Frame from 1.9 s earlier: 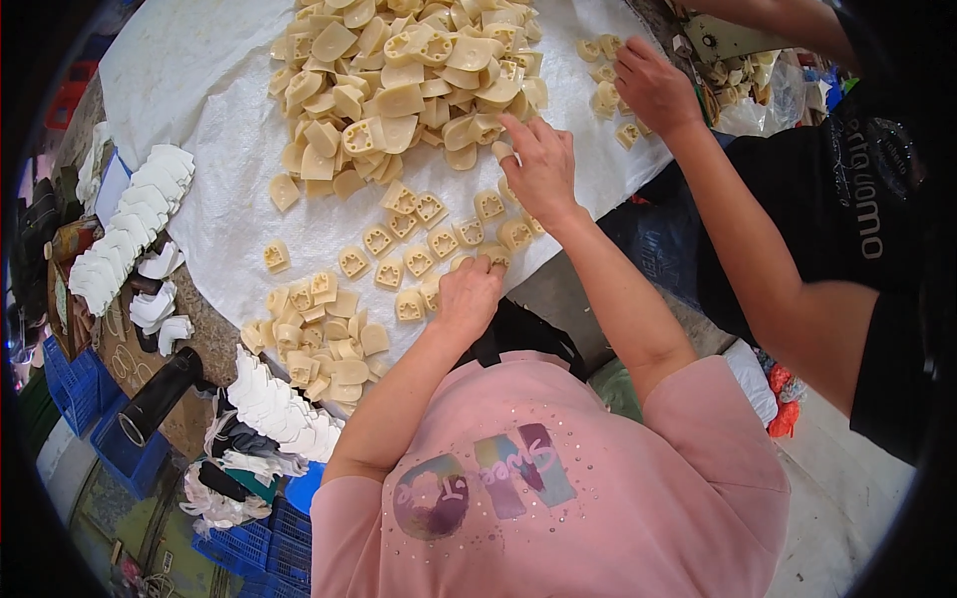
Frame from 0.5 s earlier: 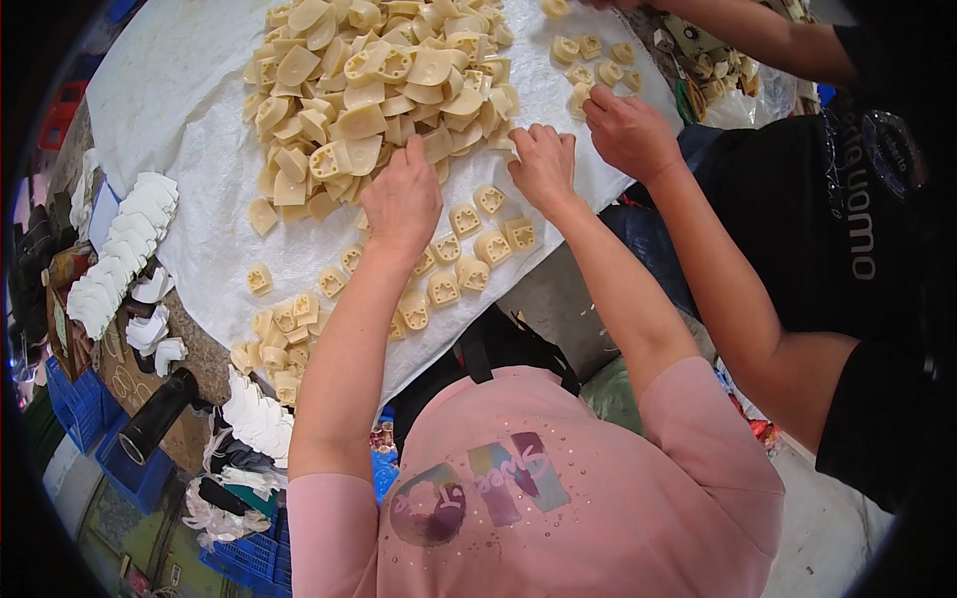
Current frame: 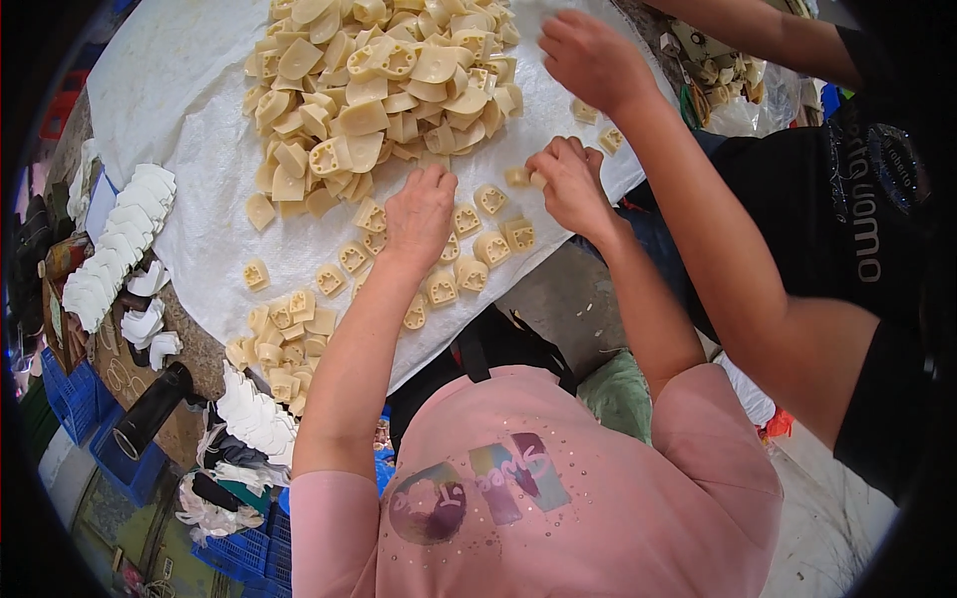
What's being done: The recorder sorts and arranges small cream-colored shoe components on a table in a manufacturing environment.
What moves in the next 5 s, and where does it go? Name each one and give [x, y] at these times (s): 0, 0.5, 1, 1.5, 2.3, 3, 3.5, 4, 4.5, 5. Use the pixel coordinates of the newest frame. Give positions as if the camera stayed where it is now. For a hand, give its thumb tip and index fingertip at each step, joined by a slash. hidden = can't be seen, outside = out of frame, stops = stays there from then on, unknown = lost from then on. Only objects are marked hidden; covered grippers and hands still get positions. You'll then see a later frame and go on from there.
cream plastic heel piece: hidden hidden hidden [510, 134] [464, 219] [411, 228] stops
cream plastic heel piece: hidden hidden hidden hidden hidden hidden hidden hidden [316, 174] [357, 250]
left hand: [444, 198]/[446, 185] [478, 240]/[490, 221] [472, 231]/[473, 215] [375, 232]/[354, 216] [381, 250]/[364, 236] [375, 253]/[356, 236] [399, 284]/[382, 267] [355, 227]/[343, 203] [331, 186]/[327, 173] [373, 262]/[363, 257]
right hand: [548, 176]/[533, 167] [513, 182]/[495, 167] [512, 151]/[515, 130] [525, 146]/[526, 141] [459, 269]/[458, 254] [434, 225]/[426, 212] [463, 193]/[446, 171] [459, 163]/[468, 146] [458, 166]/[474, 152] [427, 233]/[439, 217]

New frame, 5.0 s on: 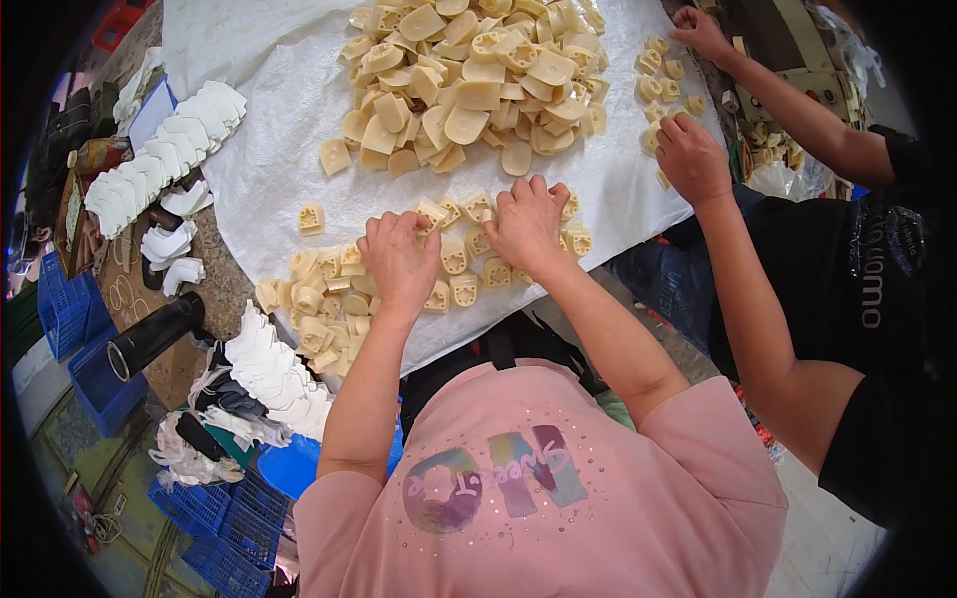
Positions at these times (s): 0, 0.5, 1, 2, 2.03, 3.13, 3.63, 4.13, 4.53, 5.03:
cream plastic heel piece: [516, 157] [516, 160] [509, 175] [503, 194] [506, 190] [508, 187] [508, 187] [508, 187] hidden hidden
cream plastic heel piece: [428, 217] [445, 208] [442, 213] [446, 214] [446, 214] [446, 214] [446, 214] [446, 214] hidden hidden
cream plastic heel piece: hidden hidden hidden hidden hidden hidden [442, 115] [398, 138] [419, 224] [417, 225]
left hand: [434, 234]/[426, 227] [452, 222]/[445, 219] [442, 218]/[435, 208] [423, 236]/[423, 222] [422, 237]/[422, 223] [452, 142]/[461, 129] [454, 139]/[464, 122] [400, 160]/[386, 138] [408, 244]/[413, 224] [415, 225]/[404, 204]
right hand: [491, 219]/[503, 208] [528, 179]/[524, 162] [533, 176]/[531, 166] [526, 203]/[517, 202] [527, 201]/[518, 200] [494, 117]/[498, 108] [532, 203]/[530, 204] [539, 208]/[527, 191] [495, 200]/[483, 184] [461, 156]/[458, 150]

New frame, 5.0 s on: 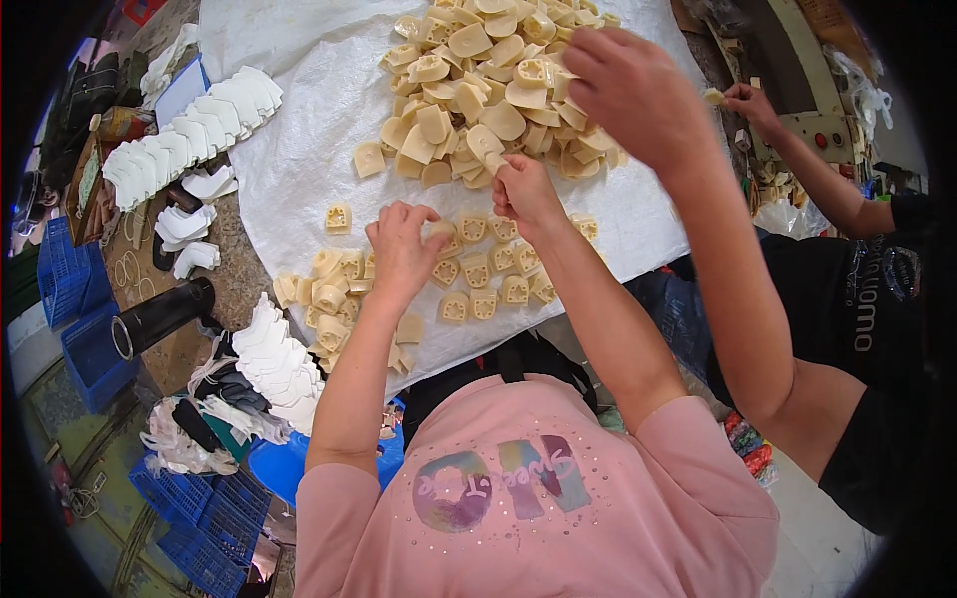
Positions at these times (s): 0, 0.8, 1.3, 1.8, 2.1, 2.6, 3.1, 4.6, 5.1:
cream plastic heel piece: hidden [381, 195] [372, 188] [372, 188] [372, 188] [372, 188] [372, 188] [353, 192] [343, 195]
cream plastic heel piece: hidden hidden hidden [431, 233] [426, 211] [408, 209] stops
left hand: [439, 236]/[430, 215] [374, 218]/[369, 214] [422, 280]/[420, 274] [425, 243]/[432, 215] [375, 232]/[373, 211] [385, 246]/[388, 233] [385, 239]/[386, 228] [362, 210]/[360, 200] [347, 208]/[349, 192]
right hand: [490, 174]/[488, 168] [553, 182]/[553, 168] [528, 200]/[526, 185] [496, 236]/[486, 234] [454, 223]/[452, 226] [436, 223]/[434, 225] [457, 190]/[447, 177] [406, 165]/[403, 168] [444, 222]/[434, 220]

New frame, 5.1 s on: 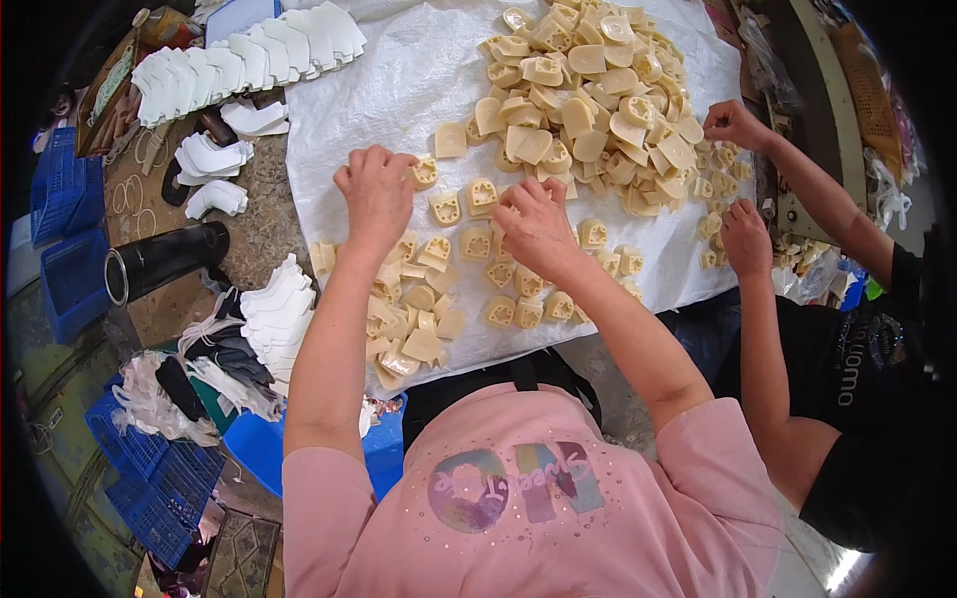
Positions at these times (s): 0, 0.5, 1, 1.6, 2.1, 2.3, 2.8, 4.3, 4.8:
cream plastic heel piece: [450, 141] [449, 137] [461, 166] hidden hidden hidden hidden hidden hidden
cream plastic heel piece: [423, 170] [454, 157] [454, 157] [454, 157] [454, 157] [454, 157] [454, 157] hidden hidden
cream plastic heel piece: hidden hidden hidden hidden hidden hidden hidden [480, 123] [463, 144]
left hand: [410, 184]/[416, 168] [396, 201]/[396, 184] [390, 194]/[385, 185] [386, 185]/[373, 171] [523, 173]/[528, 155] [520, 141]/[513, 134] [368, 194]/[364, 190] [473, 127]/[466, 114] [450, 153]/[449, 138]
right hand: [510, 225]/[501, 220] [463, 153]/[460, 152] [482, 156]/[468, 154] [549, 131]/[529, 102] [582, 193]/[574, 163] [576, 189]/[567, 163] [579, 178]/[571, 172] [523, 162]/[520, 154] [509, 153]/[509, 150]

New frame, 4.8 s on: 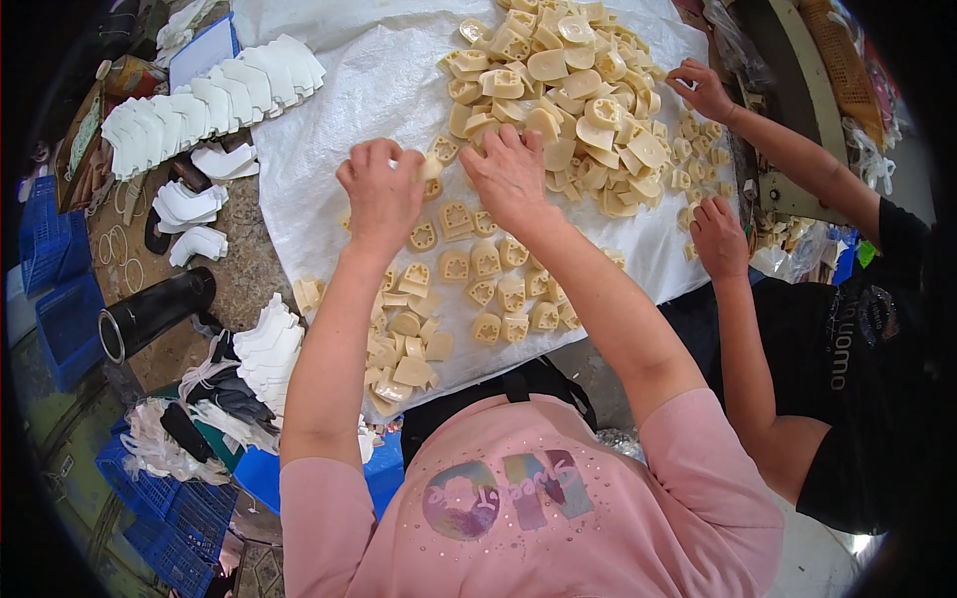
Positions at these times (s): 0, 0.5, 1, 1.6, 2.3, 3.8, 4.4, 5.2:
left hand: [416, 178]/[414, 163] [416, 201]/[417, 192] [403, 190]/[391, 183] [389, 212]/[385, 199] [505, 189]/[507, 175] [482, 213]/[498, 189] [400, 203]/[380, 182] [339, 243]/[336, 234]
right hand: [476, 170]/[475, 166] [523, 178]/[510, 168] [493, 222]/[484, 219] [469, 257]/[455, 247] [533, 214]/[539, 207] [547, 210]/[549, 200] [507, 240]/[496, 232] [498, 180]/[507, 176]

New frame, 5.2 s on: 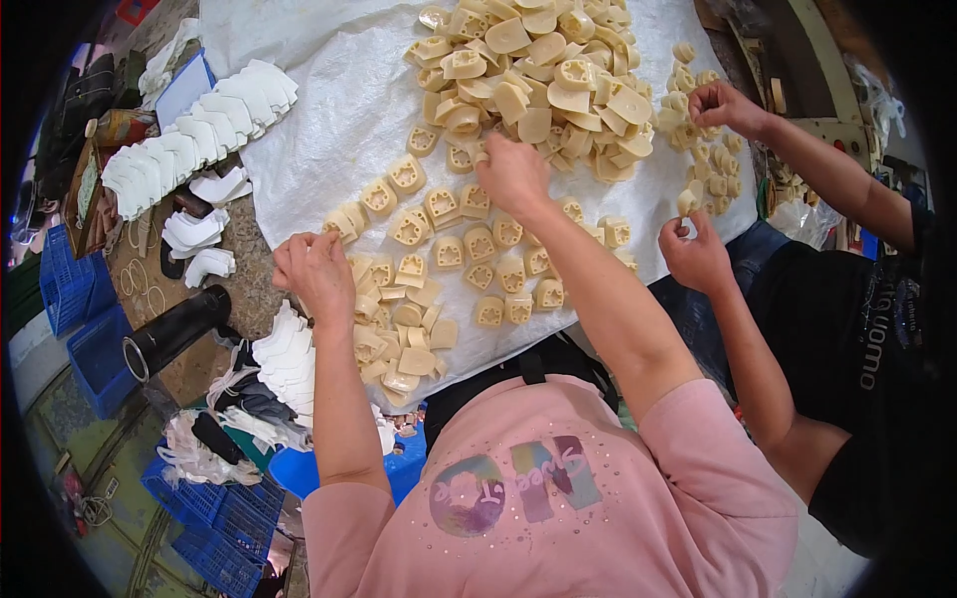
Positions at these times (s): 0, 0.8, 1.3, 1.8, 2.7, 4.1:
left hand: [337, 244]/[333, 236] [437, 205]/[436, 186] [503, 129]/[498, 98] [435, 110]/[422, 109] [427, 202]/[419, 173] [366, 209]/[362, 196]
right hand: [486, 161]/[496, 155] [541, 246]/[527, 229] [602, 163]/[595, 130] [596, 87]/[577, 78] [553, 189]/[530, 169] [560, 145]/[543, 115]

